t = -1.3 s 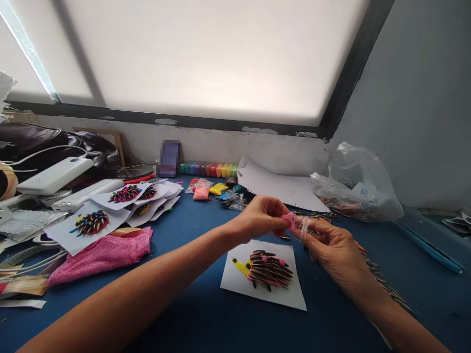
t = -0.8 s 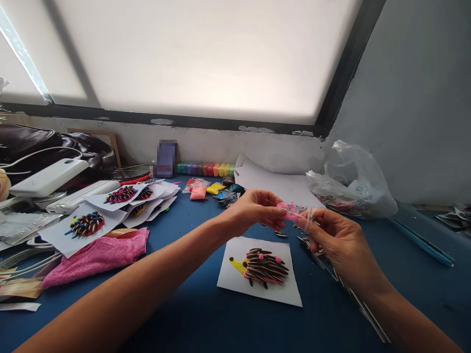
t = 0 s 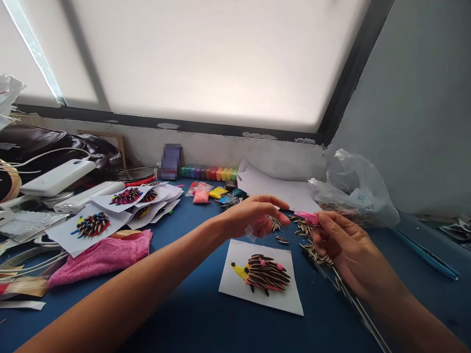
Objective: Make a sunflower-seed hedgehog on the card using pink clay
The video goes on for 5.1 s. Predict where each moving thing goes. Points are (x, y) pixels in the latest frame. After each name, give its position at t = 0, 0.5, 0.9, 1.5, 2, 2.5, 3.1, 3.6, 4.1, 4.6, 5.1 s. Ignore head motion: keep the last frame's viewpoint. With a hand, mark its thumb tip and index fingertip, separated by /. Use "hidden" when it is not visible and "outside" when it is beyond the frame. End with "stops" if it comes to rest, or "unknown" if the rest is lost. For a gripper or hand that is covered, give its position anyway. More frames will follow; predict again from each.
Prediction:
clear plastic clay wrapper: (252, 232) (260, 243) (257, 267) (255, 261) (256, 261) (227, 231) stops
lump of pink clay: (308, 218) (302, 228) (291, 232) (268, 229) (266, 229) (249, 212) hidden hidden (227, 211) stops
small pink clay ball: hidden hidden hidden (300, 241) (295, 239) hidden hidden hidden (261, 259) (260, 262) (263, 274)
left hand: (285, 215)/(286, 213) (312, 227)/(306, 228) (316, 238)/(295, 251) (310, 242)/(294, 247) (307, 241)/(289, 248) (258, 204)/(252, 208) (248, 207)/(238, 214) (248, 210)/(248, 214) stops
right hand: (318, 216)/(312, 223) (303, 234)/(298, 228) (300, 242)/(290, 237) (299, 246)/(289, 242) (294, 247)/(290, 252) (320, 223)/(312, 225) (286, 241)/(292, 257) (274, 253)/(275, 267) (266, 265)/(261, 272) (263, 266)/(258, 272) (265, 265)/(266, 272)

